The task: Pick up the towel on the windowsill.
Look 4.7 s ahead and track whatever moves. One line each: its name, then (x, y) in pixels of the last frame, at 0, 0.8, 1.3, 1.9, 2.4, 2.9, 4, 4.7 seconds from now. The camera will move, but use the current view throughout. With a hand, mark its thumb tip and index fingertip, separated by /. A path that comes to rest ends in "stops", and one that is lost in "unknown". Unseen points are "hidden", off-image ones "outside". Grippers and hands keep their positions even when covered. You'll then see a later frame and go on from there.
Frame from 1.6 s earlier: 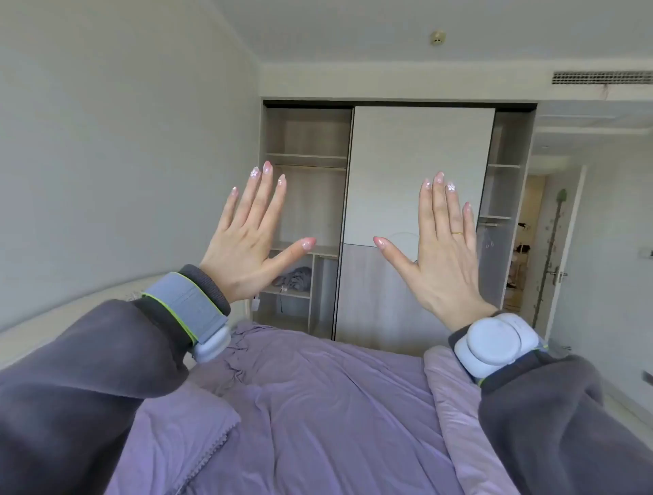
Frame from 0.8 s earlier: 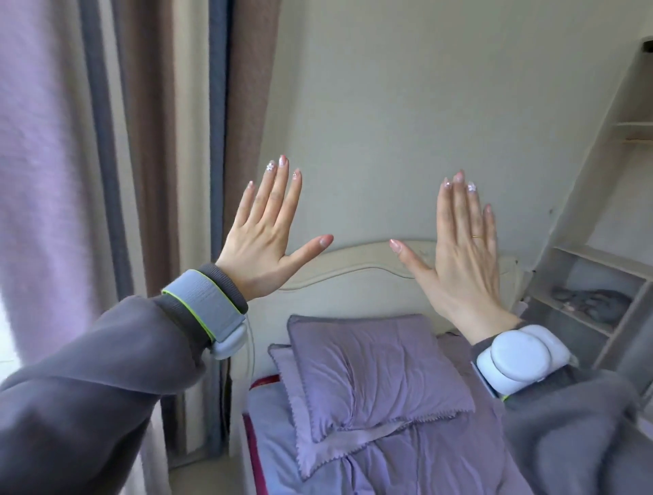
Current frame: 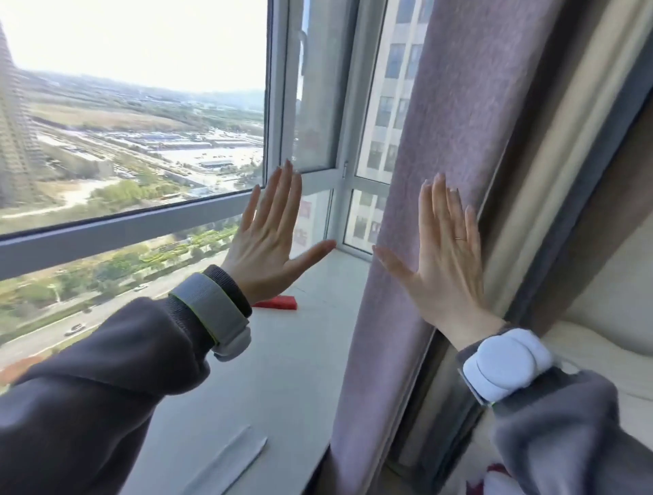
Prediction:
blue, grey and brown fabric tie: (219, 475) (219, 475) (219, 475) (219, 475) (219, 475) (219, 475) outside outside
left hand: (328, 239)/(294, 171) (157, 330)/(75, 286) (98, 468)/outside outside outside outside outside outside
right hand: (377, 246)/(428, 184) (201, 306)/(216, 242) (163, 416)/(171, 346) outside/(157, 437) outside/(179, 457) outside/(201, 461) (216, 476)/(223, 458) outside

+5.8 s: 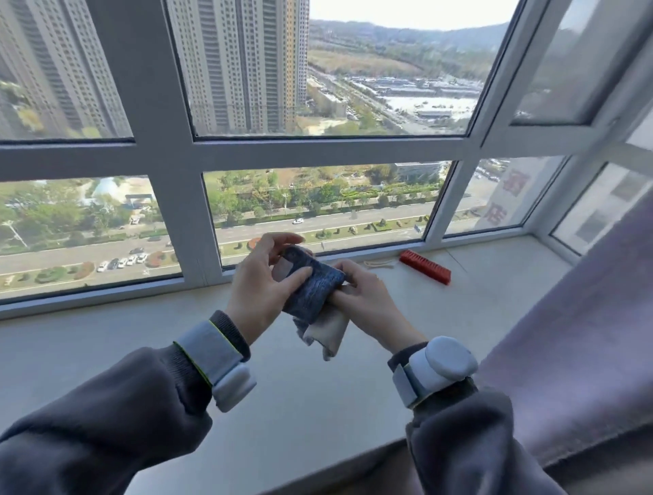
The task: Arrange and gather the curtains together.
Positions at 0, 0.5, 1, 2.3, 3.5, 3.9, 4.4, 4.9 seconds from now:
blue, grey and brown fabric tie: (316, 298) (577, 336) outside outside outside outside outside outside
striped curtain: (582, 357) (582, 357) (582, 357) outside outside outside outside outside
left hand: (309, 271)/(302, 241) (577, 254)/(552, 221) outside outside outside outside outside outside
right hand: (327, 294)/(323, 285) (586, 250)/(558, 275) outside outside outside outside outside outside

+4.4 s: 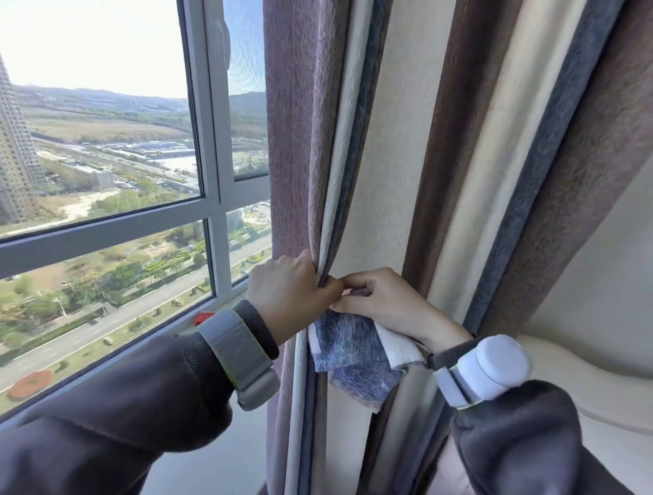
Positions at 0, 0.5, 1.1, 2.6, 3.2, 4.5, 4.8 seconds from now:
blue, grey and brown fabric tie: (363, 353) (424, 315) (381, 293) (424, 263) (410, 241) (440, 281) (487, 284)
striped curtain: (383, 240) (390, 223) (405, 199) (451, 189) (422, 180) (462, 204) (460, 202)
left hand: (339, 270)/(305, 280) (340, 252)/(322, 257) (357, 229)/(345, 230) (394, 198)/(392, 199) (377, 197)/(373, 197) (406, 224)/(398, 233) (402, 221)/(391, 230)
right hand: (327, 304)/(323, 300) (388, 252)/(406, 256) (366, 241)/(386, 258) (418, 228)/(413, 226) (400, 202)/(412, 216) (428, 230)/(426, 237) (469, 222)/(487, 229)

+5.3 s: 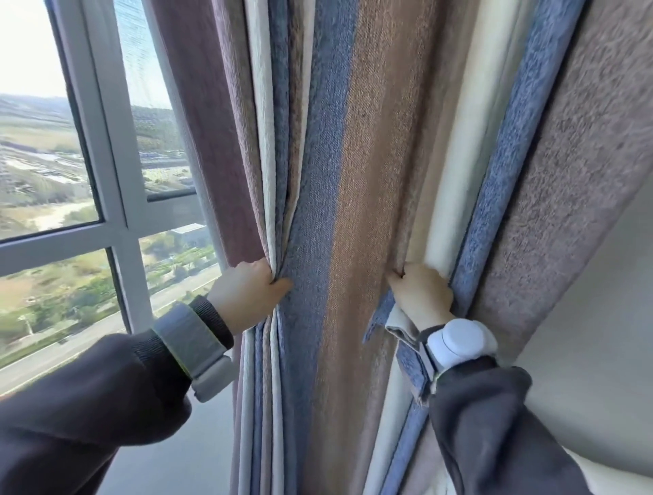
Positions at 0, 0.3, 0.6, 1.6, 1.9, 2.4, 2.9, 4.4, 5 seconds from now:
blue, grey and brown fabric tie: (403, 337) (341, 351) (335, 363) (445, 352) (404, 350) (350, 374) (360, 379) (385, 383) (372, 385)
striped curtain: (362, 240) (359, 246) (350, 249) (374, 260) (364, 259) (358, 263) (364, 263) (373, 268) (378, 269)
left hand: (289, 272)/(261, 289) (299, 272)/(275, 287) (307, 267)/(285, 290) (318, 278)/(290, 293) (320, 281)/(291, 296) (330, 283)/(301, 302) (356, 280)/(308, 305) (340, 279)/(311, 300) (375, 287)/(318, 306)
right hand: (385, 267)/(397, 288) (325, 275)/(340, 299) (304, 283)/(322, 308) (417, 280)/(450, 301) (395, 282)/(403, 302) (326, 293)/(343, 316) (330, 300)/(334, 305) (372, 301)/(397, 325) (340, 296)/(352, 305)

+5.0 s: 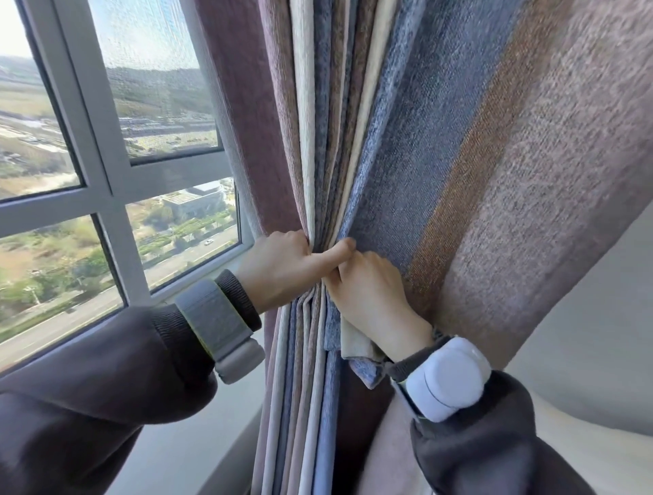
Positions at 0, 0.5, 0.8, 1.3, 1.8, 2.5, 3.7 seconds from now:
blue, grey and brown fabric tie: (355, 345) (352, 351) (375, 353) (552, 395) (477, 349) (410, 341) (403, 346)
striped curtain: (362, 225) (367, 228) (382, 226) (428, 226) (427, 228) (391, 232) (372, 230)
left hand: (359, 243)/(296, 264) (336, 245)/(296, 260) (344, 244)/(309, 255) (392, 235)/(363, 241) (415, 234)/(383, 244) (394, 245)/(359, 253) (395, 246)/(348, 255)
right hand: (322, 254)/(336, 265) (318, 267)/(333, 291) (337, 273)/(350, 290) (522, 292)/(571, 352) (465, 255)/(496, 289) (394, 261)/(402, 281) (368, 268)/(367, 278)

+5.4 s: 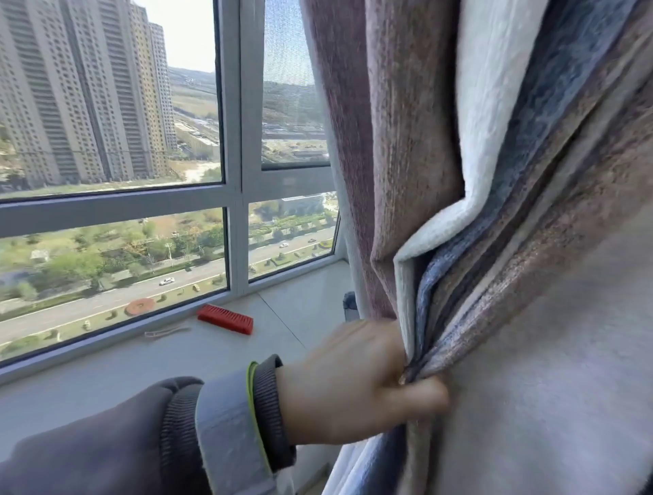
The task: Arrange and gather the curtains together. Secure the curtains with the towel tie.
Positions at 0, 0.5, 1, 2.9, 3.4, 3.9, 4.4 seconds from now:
blue, grey and brown fabric tie: hidden hidden hidden outside outside (357, 373) (344, 357)
striped curtain: (480, 296) (501, 325) (522, 354) hidden hidden (420, 295) (430, 299)

